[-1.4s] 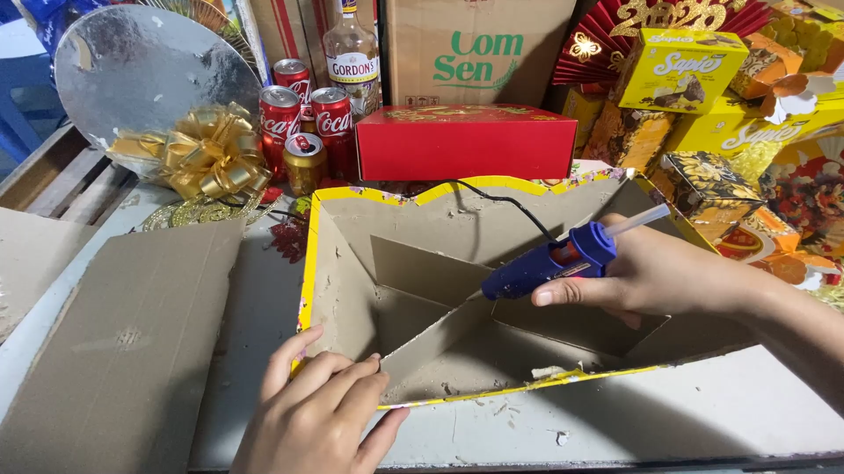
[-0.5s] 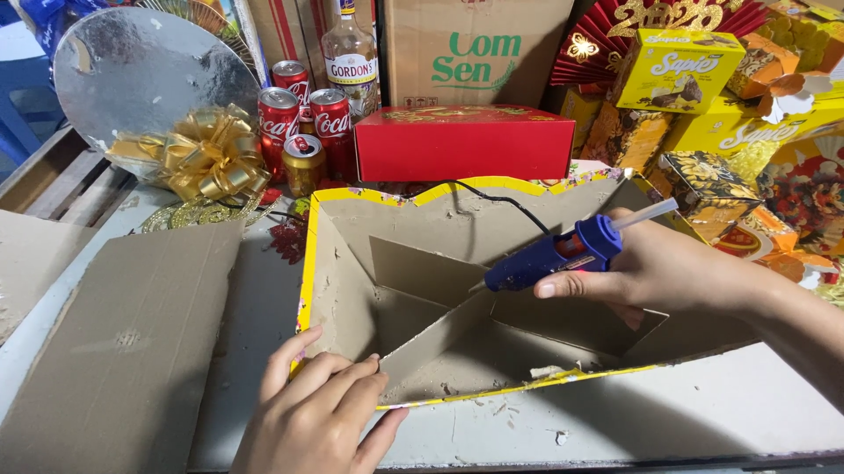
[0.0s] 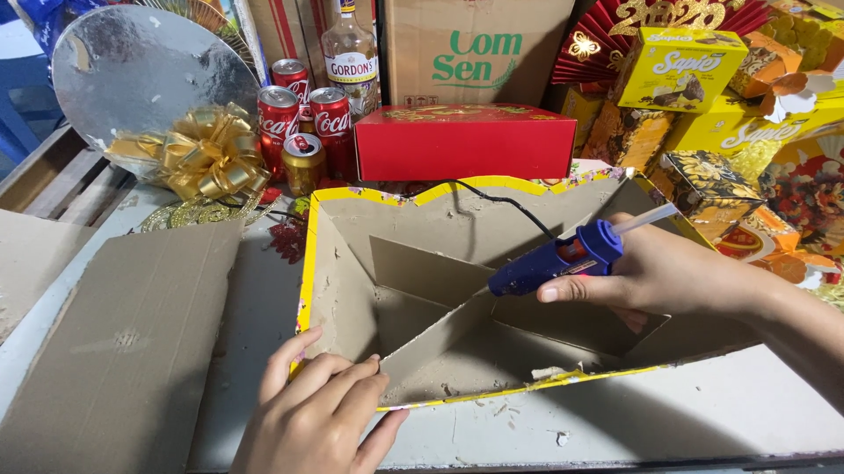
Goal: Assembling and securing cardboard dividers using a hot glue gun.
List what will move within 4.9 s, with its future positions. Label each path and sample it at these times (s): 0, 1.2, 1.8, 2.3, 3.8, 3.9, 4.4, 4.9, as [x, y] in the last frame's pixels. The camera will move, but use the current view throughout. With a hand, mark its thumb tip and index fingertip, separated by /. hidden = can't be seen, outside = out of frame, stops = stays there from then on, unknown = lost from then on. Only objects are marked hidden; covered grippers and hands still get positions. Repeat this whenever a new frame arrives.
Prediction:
blue hot glue gun: [562, 258] [567, 257] [572, 253] [569, 256] [584, 251] stops
right hand: [547, 300]/[569, 288] [552, 298]/[578, 293] [559, 295]/[575, 295] [557, 297]/[588, 281] [568, 292]/[590, 299] [566, 292]/[598, 298] [570, 287]/[582, 289] [566, 289]/[612, 290]

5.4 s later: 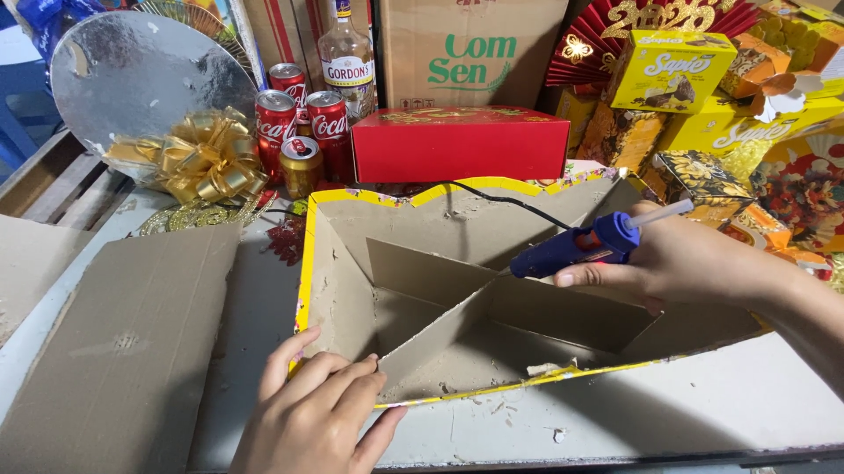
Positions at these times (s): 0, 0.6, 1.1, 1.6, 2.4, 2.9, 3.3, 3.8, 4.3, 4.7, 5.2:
blue hot glue gun: [580, 248] [644, 156] [663, 67] [583, 197] [595, 192] [616, 177] [590, 220] [587, 224] [592, 218] stops
left hand: [403, 399]/[378, 382] [325, 441]/[360, 330] [473, 178]/[459, 173] [471, 251]/[472, 249] [470, 263]/[466, 264] stops
right hand: [561, 285]/[591, 286] [619, 181]/[622, 206] [643, 82]/[601, 110] [569, 246]/[590, 247] [577, 228]/[562, 192] [584, 213]/[577, 198] [578, 254]/[585, 249] [584, 255]/[567, 249] [584, 252]/[564, 240] [587, 248]/[569, 239] [583, 252]/[583, 246]

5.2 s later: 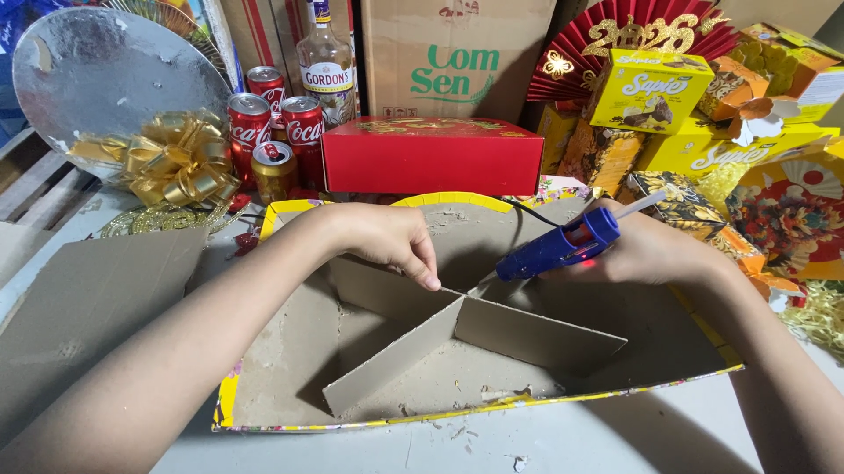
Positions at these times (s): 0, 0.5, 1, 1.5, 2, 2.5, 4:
blue hot glue gun: [563, 245] [570, 241] [570, 243] [575, 239] [572, 244] [581, 244] [559, 228]
right hand: [553, 278]/[553, 271] [557, 275]/[569, 272] [555, 276]/[559, 275] [556, 285]/[565, 252] [557, 282]/[568, 255] [588, 269]/[586, 258] [564, 257]/[571, 242]

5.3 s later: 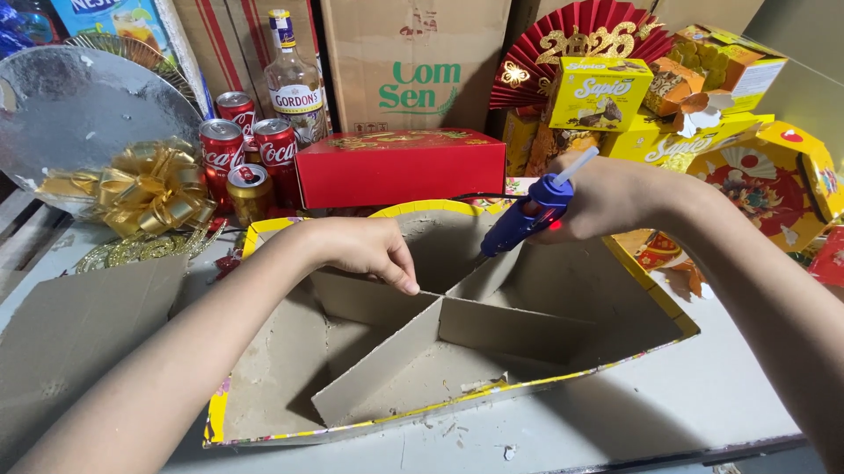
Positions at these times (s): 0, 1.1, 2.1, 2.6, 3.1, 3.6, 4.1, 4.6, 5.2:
blue hot glue gun: [529, 216] [527, 213] [528, 213] [532, 206] [541, 190] [545, 195] stops
right hand: [533, 237]/[540, 224] [538, 234]/[564, 220] [544, 234]/[565, 223] [546, 221]/[578, 212] [570, 198]/[591, 186] [579, 201]/[595, 191] [573, 202]/[590, 190] stops

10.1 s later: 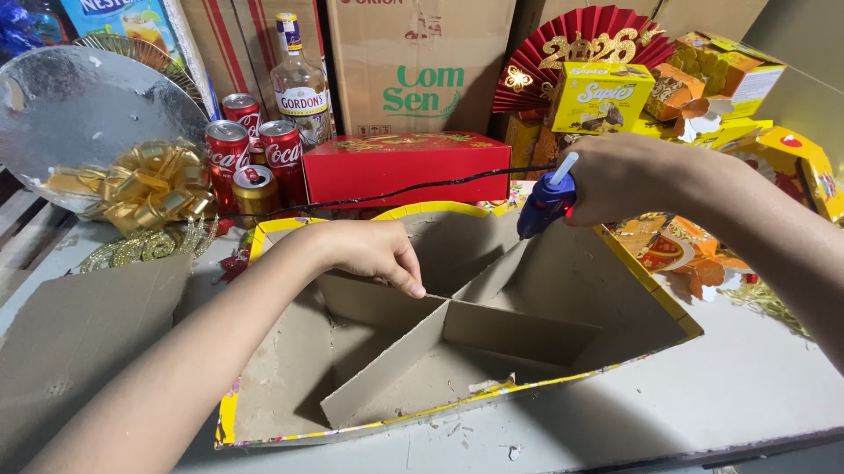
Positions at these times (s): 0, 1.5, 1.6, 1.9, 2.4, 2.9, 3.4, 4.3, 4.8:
right hand: [573, 216]/[576, 207] [567, 210]/[588, 204] [566, 213]/[592, 204] [565, 219]/[586, 209] [568, 219]/[589, 211] [564, 219]/[574, 220] [566, 223]/[572, 222] [562, 227]/[567, 222] [560, 227]/[560, 220]

